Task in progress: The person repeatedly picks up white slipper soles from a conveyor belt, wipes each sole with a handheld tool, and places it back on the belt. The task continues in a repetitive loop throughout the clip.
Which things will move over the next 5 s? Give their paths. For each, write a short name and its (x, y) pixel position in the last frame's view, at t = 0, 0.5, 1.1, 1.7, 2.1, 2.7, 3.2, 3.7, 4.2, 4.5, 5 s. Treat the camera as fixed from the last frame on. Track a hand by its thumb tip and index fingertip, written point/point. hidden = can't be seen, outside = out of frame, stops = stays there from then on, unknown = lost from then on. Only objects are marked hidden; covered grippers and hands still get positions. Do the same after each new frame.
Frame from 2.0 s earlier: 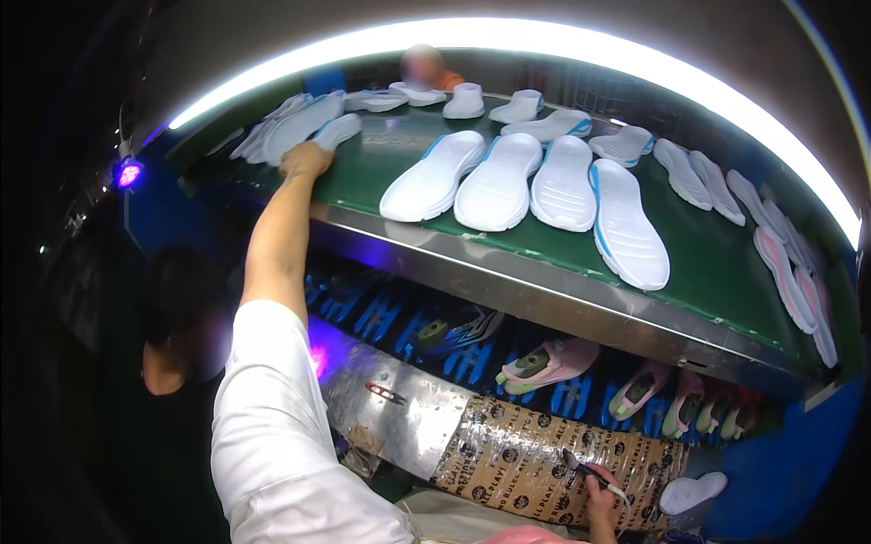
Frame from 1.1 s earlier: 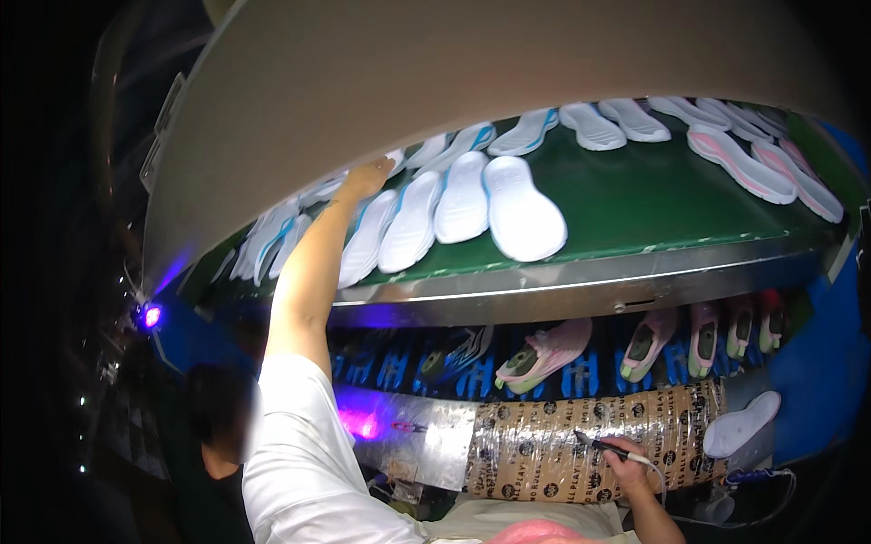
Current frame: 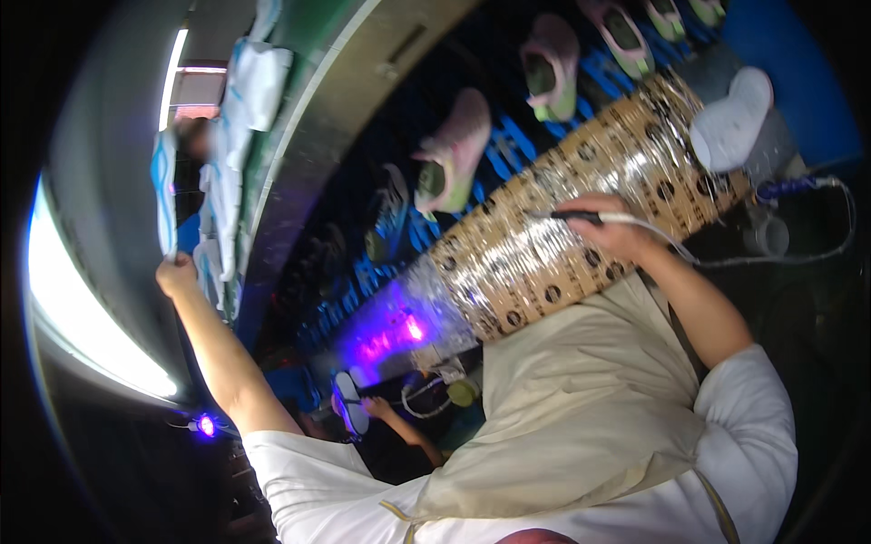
black-handled brush with tube: (578, 216) (575, 216) (520, 220) (487, 281) (446, 292) (463, 334) (477, 355) (486, 334) (506, 322) (498, 305) (506, 289)
white sole with blue stripe: (166, 193) (385, 315) (475, 252) (481, 241) (483, 248) (416, 258) (378, 260) (478, 205) (484, 237) (475, 242) (454, 242)
left hand: (171, 254)/(176, 253) (284, 283)/(295, 259) (397, 282)/(435, 233) (404, 266)/(439, 223) (402, 280)/(435, 233) (341, 293)/(377, 239) (296, 308)/(326, 251) (379, 191)/(452, 185) (427, 208)/(465, 220) (411, 217)/(452, 221) (375, 228)/(421, 215)
right hand: (572, 225)/(562, 210) (566, 224)/(558, 207) (509, 230)/(500, 218) (484, 296)/(477, 281) (447, 309)/(427, 297) (465, 357)/(439, 345) (477, 367)/(449, 355) (488, 346)/(464, 338) (507, 338)/(482, 330) (500, 321)/(476, 309) (508, 302)/(482, 288)

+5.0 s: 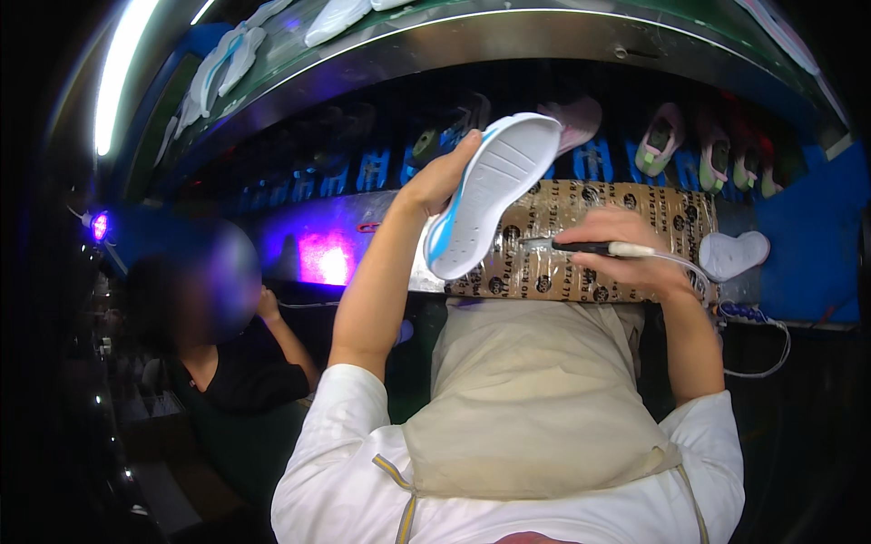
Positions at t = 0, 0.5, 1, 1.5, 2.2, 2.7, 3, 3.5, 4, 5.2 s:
black-handled brush with tube: (585, 248) (624, 211) (619, 224) (616, 230) (607, 230) (604, 230) (607, 226) (617, 217) (616, 195) (538, 171)
white sole with blue stripe: (490, 193) (461, 239) (380, 6) outside hidden hidden hidden hidden hidden hidden
white sole with blue stripe: outside outside outside outside hidden hidden hidden (230, 86) (455, 252) (497, 209)
left hand: (473, 128)/(505, 150) (398, 246)/(426, 242) (266, 65)/(301, 48) outside (312, 18)/(304, 23) (310, 29)/(303, 35) (306, 25)/(301, 32) (177, 140)/(179, 132) (385, 202)/(408, 188) (439, 188)/(500, 172)
right hand: (578, 259)/(564, 235) (618, 213)/(614, 199) (613, 226)/(610, 216) (608, 232)/(605, 221) (602, 233)/(601, 222) (601, 232)/(601, 221) (602, 228)/(599, 222) (608, 209)/(604, 198) (610, 190)/(606, 185) (525, 179)/(518, 158)

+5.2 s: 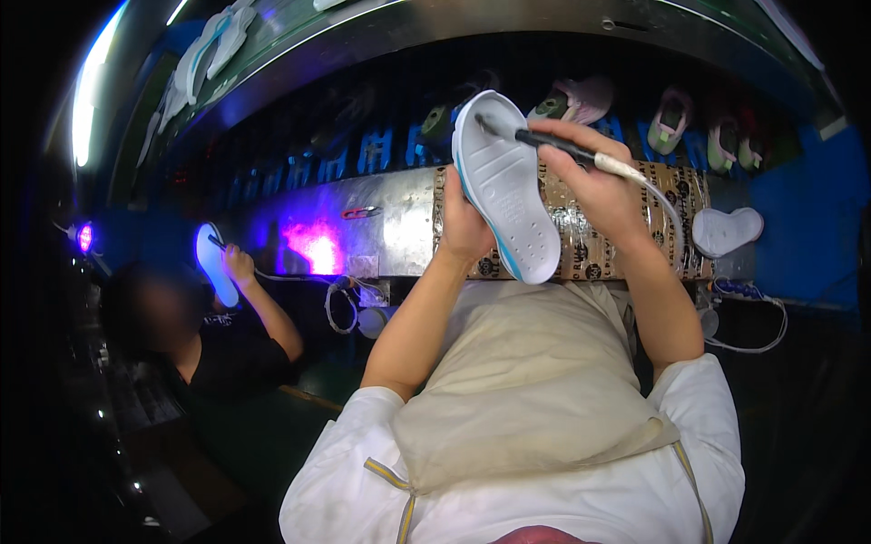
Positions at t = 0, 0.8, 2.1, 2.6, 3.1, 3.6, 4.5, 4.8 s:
black-handled brush with tube: (558, 146) (504, 241) (560, 229) (582, 214) (575, 212) (597, 188) (591, 207) (589, 206)
white sole with blue stripe: (505, 186) (450, 156) (509, 170) (491, 187) (452, 178) (407, 226) outside outside
left hand: (446, 163)/(510, 147) (370, 146)/(452, 112) (539, 104)/(526, 149) (502, 119)/(500, 155) (419, 124)/(461, 136) (382, 240)/(399, 235) outside (255, 42)/(246, 39)
right hand: (545, 154)/(536, 131) (500, 269)/(481, 254) (540, 245)/(522, 223) (564, 235)/(546, 213) (563, 227)/(548, 205) (593, 193)/(588, 181) (587, 209)/(583, 198) (586, 210)/(582, 198)

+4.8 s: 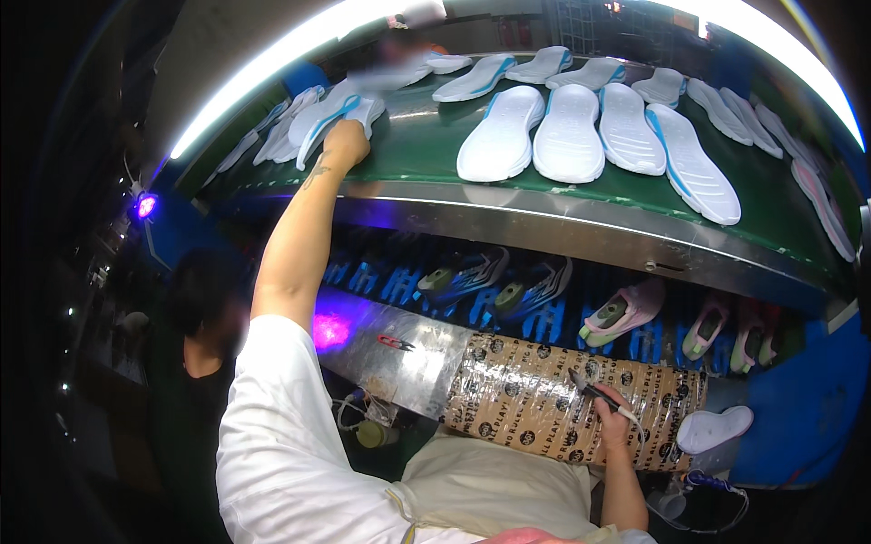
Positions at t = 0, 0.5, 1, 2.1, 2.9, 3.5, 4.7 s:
black-handled brush with tube: (600, 396) (595, 386) (589, 385) (487, 395) (486, 418) (511, 428) (542, 411)
white sole with blue stripe: (359, 120) (337, 159) (433, 355) (454, 374) (489, 357) (465, 370) (404, 138)
left hand: (365, 140)/(357, 131) (344, 157)/(315, 153) (433, 347)/(455, 319) (422, 327)/(475, 323) (509, 306)/(520, 335) (509, 331)/(500, 346) (370, 100)/(395, 106)
right hand: (596, 399)/(597, 387) (591, 390)/(592, 377) (586, 387)/(583, 372) (470, 401)/(466, 383) (476, 422)/(466, 407) (504, 435)/(489, 420) (530, 421)/(528, 396)

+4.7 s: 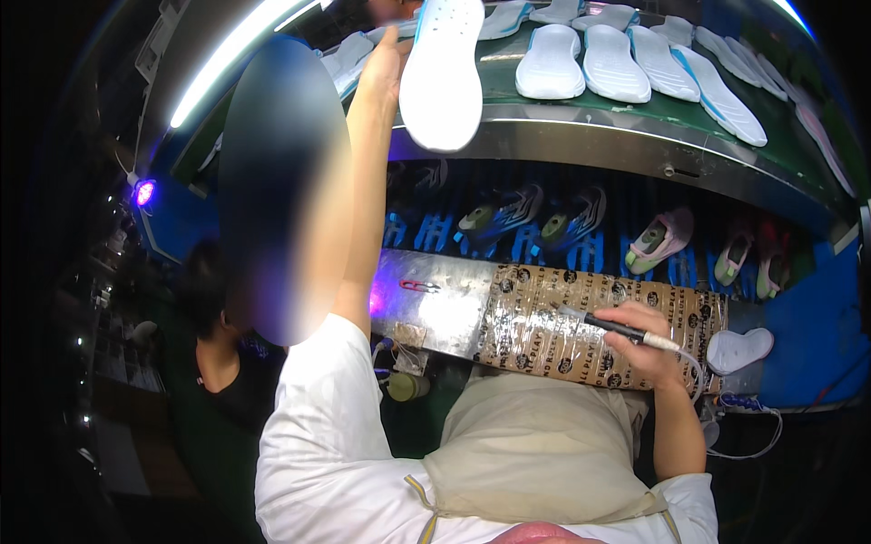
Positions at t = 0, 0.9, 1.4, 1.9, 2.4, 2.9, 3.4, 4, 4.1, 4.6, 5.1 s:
black-handled brush with tube: (615, 328) (612, 314) (579, 305) (548, 328) (541, 301) (526, 322) (534, 353) (557, 363) (572, 330) (590, 318) (584, 316)
white sole with blue stripe: (442, 68) (464, 77) stops
white sole with blue stripe: (348, 63) (402, 173) (517, 324) (516, 300) (522, 307) (502, 290) (499, 244) (538, 290) (534, 296) (501, 301) (483, 311)
left hand: (403, 34)/(425, 41) (378, 176)/(385, 165) (480, 284)/(523, 282) (476, 263)/(530, 265) (476, 265)/(525, 255) (452, 245)/(515, 240) (457, 189)/(533, 211) (588, 242)/(566, 259) (587, 243)/(566, 260) (540, 258)/(522, 277) (515, 267)/(508, 294)
right hand: (604, 339)/(600, 314) (607, 321)/(606, 303) (572, 309)/(565, 295) (540, 337)/(535, 322) (524, 304)/(518, 284) (517, 323)/(511, 304) (524, 367)/(515, 350) (545, 373)/(530, 357) (560, 338)/(552, 317) (574, 327)/(565, 302) (569, 323)/(559, 301)

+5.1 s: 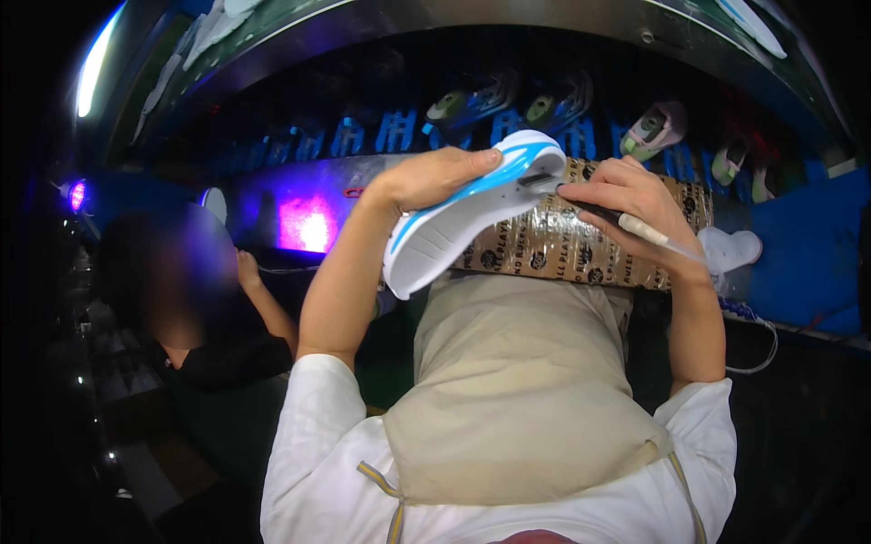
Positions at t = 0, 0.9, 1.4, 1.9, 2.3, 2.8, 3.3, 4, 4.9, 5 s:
black-handled brush with tube: (599, 211) (580, 218) (581, 217) (565, 210) (588, 197) (559, 182) (511, 216) (522, 145) (513, 268) (530, 257)
white sole with blue stripe: (471, 209) outside outside outside outside outside outside outside hidden hidden
white sole with blue stripe: outside outside outside (271, 6) (247, 16) (467, 192) (467, 178) (479, 183) (450, 117) (473, 122)
left hand: (509, 154)/(497, 186) outside (250, 1)/outside outside/(221, 23) (232, 43)/(227, 41) (433, 172)/(474, 163) (426, 149)/(483, 143) (428, 145)/(490, 133) (393, 80)/(487, 79) (419, 71)/(506, 85)
right hand: (581, 219)/(569, 192) (575, 230)/(568, 210) (576, 226)/(569, 208) (557, 221)/(550, 200) (581, 203)/(575, 188) (542, 182)/(534, 168) (502, 226)/(496, 208) (500, 160)/(494, 130) (499, 281)/(481, 259) (511, 280)/(491, 252)

